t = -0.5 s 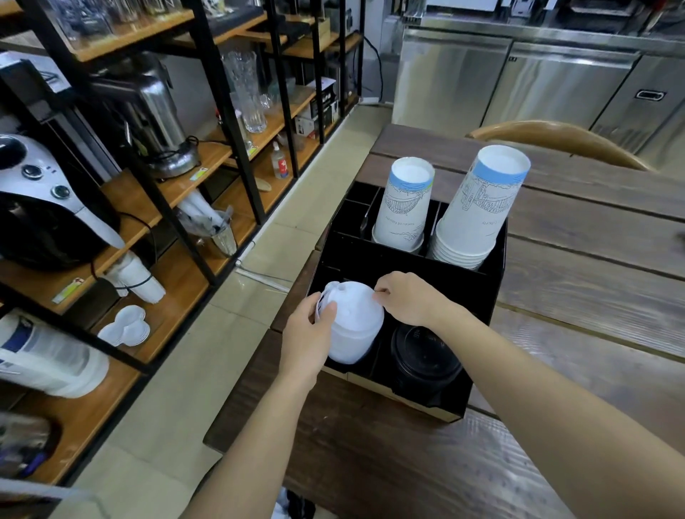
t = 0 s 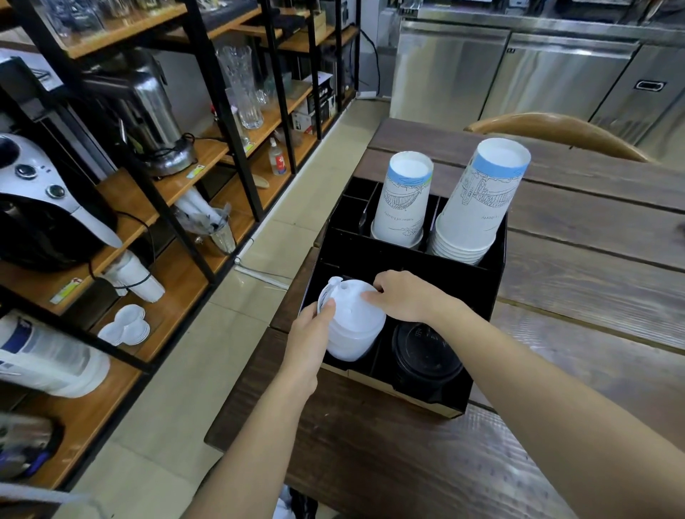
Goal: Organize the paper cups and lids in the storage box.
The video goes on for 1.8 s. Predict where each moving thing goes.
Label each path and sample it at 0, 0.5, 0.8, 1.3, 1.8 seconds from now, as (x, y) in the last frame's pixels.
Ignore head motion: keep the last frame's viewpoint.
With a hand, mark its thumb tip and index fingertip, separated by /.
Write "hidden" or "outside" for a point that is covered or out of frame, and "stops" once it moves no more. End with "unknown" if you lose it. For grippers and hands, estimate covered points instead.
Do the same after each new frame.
left hand: (330, 299)/(333, 296) (322, 298)/(332, 299) (332, 300)/(343, 291) (339, 290)/(346, 289) (340, 278)/(342, 284)
right hand: (362, 289)/(384, 300) (357, 289)/(371, 295) (358, 294)/(377, 302) (346, 304)/(385, 314) (351, 289)/(376, 306)

